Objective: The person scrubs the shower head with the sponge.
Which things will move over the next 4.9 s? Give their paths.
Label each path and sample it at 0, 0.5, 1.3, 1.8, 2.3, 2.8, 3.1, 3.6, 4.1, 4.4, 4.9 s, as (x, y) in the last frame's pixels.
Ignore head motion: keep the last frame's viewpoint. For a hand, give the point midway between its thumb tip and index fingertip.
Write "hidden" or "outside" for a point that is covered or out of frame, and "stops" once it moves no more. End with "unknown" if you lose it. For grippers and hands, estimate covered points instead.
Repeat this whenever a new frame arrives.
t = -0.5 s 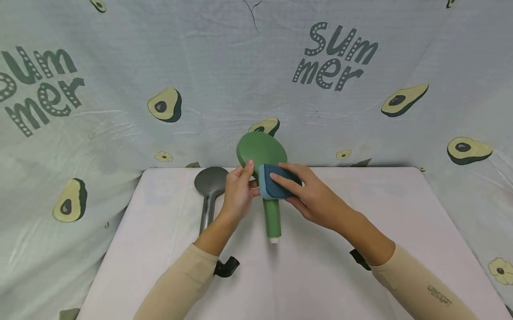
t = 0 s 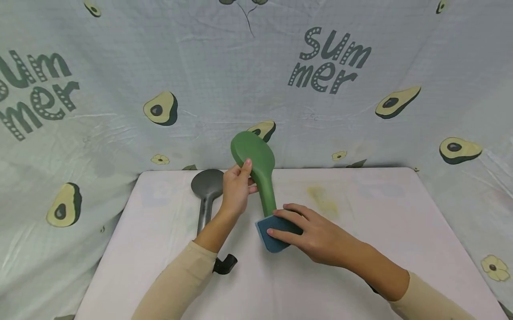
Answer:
green shower head: (260, 172) (265, 165) (261, 168) (265, 167) (263, 165) (256, 162) (256, 163) (253, 163) (257, 163) (258, 164) (263, 173)
blue sponge: (277, 233) (277, 190) (279, 213) (286, 170) (292, 208) (291, 224) (269, 229) (290, 218) (270, 233) (273, 234) (307, 211)
left hand: (251, 161) (261, 164) (249, 161) (249, 160) (244, 156) (239, 152) (243, 154) (236, 154) (242, 156) (241, 157) (248, 164)
right hand: (278, 234) (276, 196) (276, 220) (284, 174) (292, 208) (287, 230) (266, 237) (293, 219) (270, 237) (276, 235) (308, 215)

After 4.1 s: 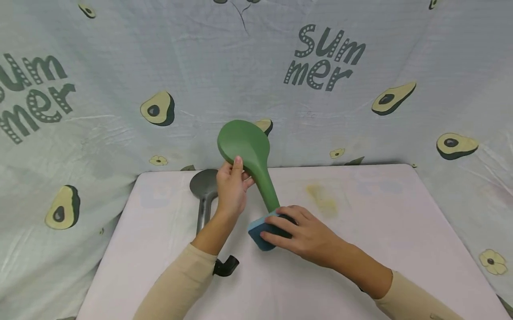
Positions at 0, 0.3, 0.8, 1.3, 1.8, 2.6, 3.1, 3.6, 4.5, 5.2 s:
green shower head: (254, 162) (255, 160) (262, 169) (263, 182) (277, 194) (281, 204) (283, 210) (275, 197) stops
blue sponge: (268, 231) (272, 232) (305, 208) (317, 206) (324, 204) (321, 209) (320, 212) (319, 210) (300, 208) (283, 206)
left hand: (239, 155) (239, 156) (245, 163) (249, 174) (258, 184) (266, 191) (264, 204) (260, 200) (206, 195) (201, 208)
right hand: (268, 235) (274, 233) (306, 213) (316, 210) (321, 209) (318, 215) (317, 217) (316, 216) (298, 213) (280, 210)

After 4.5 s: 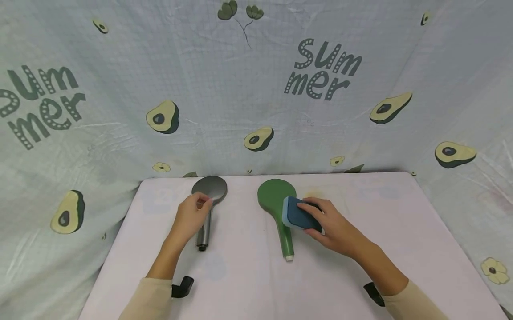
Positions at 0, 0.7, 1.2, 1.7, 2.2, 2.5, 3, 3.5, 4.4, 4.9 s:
gray metallic shower head: (209, 198) (209, 198) (208, 200) (212, 188) (221, 172) (232, 169) (259, 171) (278, 161) (280, 188) (275, 192)
blue sponge: (300, 213) (283, 211) (287, 211) (290, 207) (292, 202) (292, 196) (287, 191) (273, 186) (278, 163) (274, 171)
left hand: (207, 200) (203, 213) (208, 212) (213, 202) (226, 192) (237, 192) (261, 199) (276, 203) (278, 207) (274, 204)
right hand: (298, 218) (281, 215) (284, 215) (289, 211) (290, 207) (291, 203) (287, 199) (271, 193) (273, 171) (272, 178)

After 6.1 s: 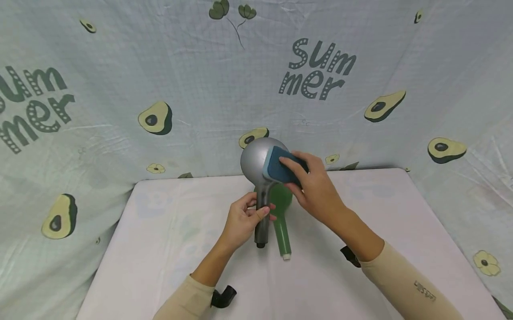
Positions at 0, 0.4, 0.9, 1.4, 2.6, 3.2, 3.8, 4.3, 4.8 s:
gray metallic shower head: (261, 179) (265, 180) (255, 171) (272, 187) (262, 180) (268, 167) (271, 188) (271, 186) (268, 165)
blue sponge: (282, 166) (289, 146) (273, 181) (281, 145) (292, 162) (266, 188) (274, 163) (273, 157) (266, 186)
left hand: (266, 203) (267, 204) (265, 200) (270, 210) (257, 194) (263, 199) (270, 202) stops
right hand: (278, 173) (285, 152) (269, 189) (276, 150) (286, 171) (263, 196) (267, 172) (267, 166) (261, 193)

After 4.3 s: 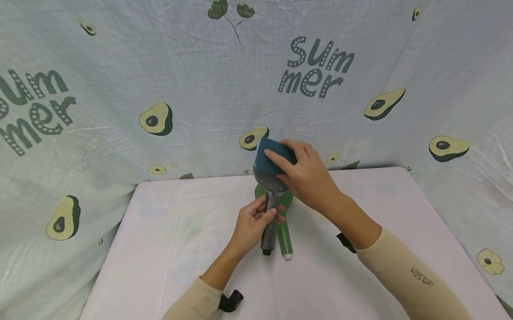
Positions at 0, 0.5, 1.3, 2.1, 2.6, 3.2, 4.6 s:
gray metallic shower head: (272, 185) (268, 164) (269, 184) (260, 184) (253, 179) (250, 174) (262, 186)
blue sponge: (273, 156) (267, 185) (280, 147) (279, 165) (273, 175) (270, 179) (278, 164)
left hand: (271, 199) (271, 200) (267, 201) (264, 200) (260, 197) (261, 195) (267, 204)
right hand: (268, 165) (262, 192) (276, 155) (276, 172) (270, 183) (268, 184) (274, 173)

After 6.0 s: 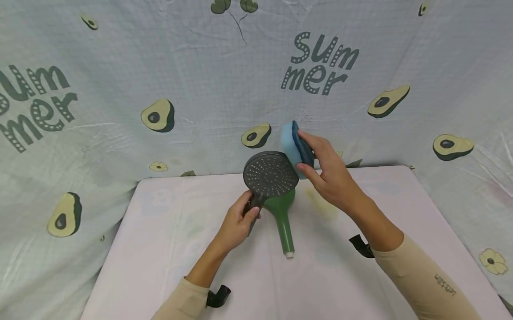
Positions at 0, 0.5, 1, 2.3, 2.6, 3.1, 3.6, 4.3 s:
gray metallic shower head: (265, 186) (256, 181) (258, 185) (276, 166) (275, 160) (269, 181) (255, 181) (255, 185)
blue sponge: (297, 148) (295, 166) (280, 155) (260, 181) (261, 177) (289, 148) (299, 153) (311, 169)
left hand: (257, 198) (249, 194) (249, 195) (248, 194) (251, 194) (256, 198) (249, 184) (244, 179)
right hand: (295, 152) (294, 168) (278, 166) (262, 190) (264, 183) (283, 159) (295, 163) (306, 179)

